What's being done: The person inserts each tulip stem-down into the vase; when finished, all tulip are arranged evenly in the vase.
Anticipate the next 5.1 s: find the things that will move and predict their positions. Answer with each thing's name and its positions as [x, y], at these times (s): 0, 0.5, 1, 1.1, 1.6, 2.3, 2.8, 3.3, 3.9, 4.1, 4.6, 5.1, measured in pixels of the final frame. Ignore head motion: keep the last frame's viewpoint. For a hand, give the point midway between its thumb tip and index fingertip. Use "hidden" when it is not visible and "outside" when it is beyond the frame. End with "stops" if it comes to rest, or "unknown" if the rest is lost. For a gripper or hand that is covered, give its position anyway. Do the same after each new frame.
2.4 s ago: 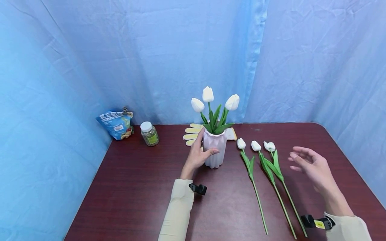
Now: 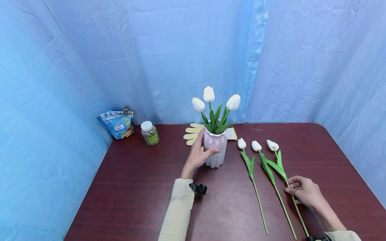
white tulip with open petals: [285, 177] [289, 174] [296, 170] [297, 170] [301, 165] [301, 156] [301, 146] [296, 134] [289, 116] [285, 113] [270, 111] [264, 112]
right hand: [288, 185] [291, 182] [296, 180] [295, 179] [299, 174] [295, 164] [292, 152] [287, 139] [275, 122] [272, 118] [260, 113] [254, 114]

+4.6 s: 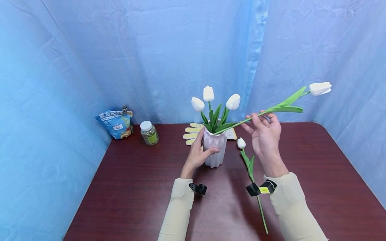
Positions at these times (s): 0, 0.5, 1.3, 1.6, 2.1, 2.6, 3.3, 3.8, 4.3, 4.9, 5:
white tulip with open petals: [270, 110] [264, 112] [247, 118] [244, 121] [245, 121] [244, 120] [233, 122] [223, 124] stops
right hand: [259, 113] [253, 114] [234, 124] [231, 127] [246, 126] [266, 111] [252, 120] [236, 126] [252, 127] [297, 133] [301, 135]

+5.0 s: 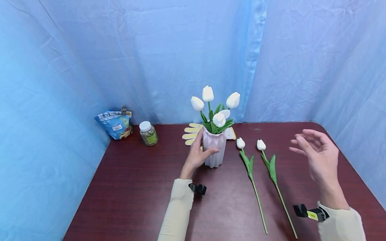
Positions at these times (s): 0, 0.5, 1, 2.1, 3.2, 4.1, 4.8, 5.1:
white tulip with green stem: [274, 180] [274, 180] [274, 180] [275, 181] [283, 174] [291, 169] [293, 161] [292, 156]
right hand: [300, 135] [302, 152] [289, 166] [278, 186] [282, 182] [286, 173] [288, 162] [287, 156]

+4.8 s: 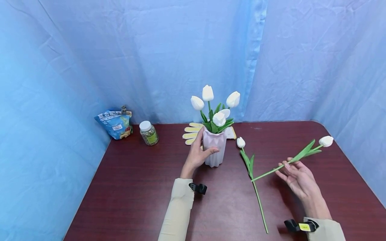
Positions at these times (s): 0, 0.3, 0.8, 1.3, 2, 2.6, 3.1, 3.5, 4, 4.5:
white tulip with green stem: [293, 161] [292, 155] [290, 145] [281, 132] [270, 119] [267, 112] [253, 114] [243, 118] stops
right hand: [288, 161] [287, 156] [284, 145] [275, 132] [260, 120] [255, 114] [242, 118] [234, 123] [236, 125] [262, 109]

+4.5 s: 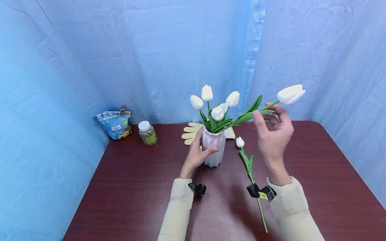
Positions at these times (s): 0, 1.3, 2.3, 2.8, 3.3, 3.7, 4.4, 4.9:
white tulip with green stem: [242, 118] [231, 122] [225, 121] stops
right hand: [261, 109] [244, 113] [229, 122] [251, 127] [258, 139] [260, 154] [255, 174] [253, 180]

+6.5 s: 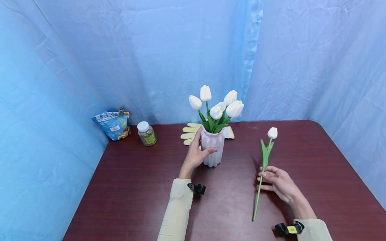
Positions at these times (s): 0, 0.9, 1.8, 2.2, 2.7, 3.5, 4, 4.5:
white tulip with green stem: [265, 165] [278, 159] [281, 138] [280, 125] [276, 120] [273, 119] [283, 120] [281, 113]
right hand: [263, 171] [274, 160] [275, 138] [271, 125] [265, 118] [261, 119] [272, 119] [268, 113]

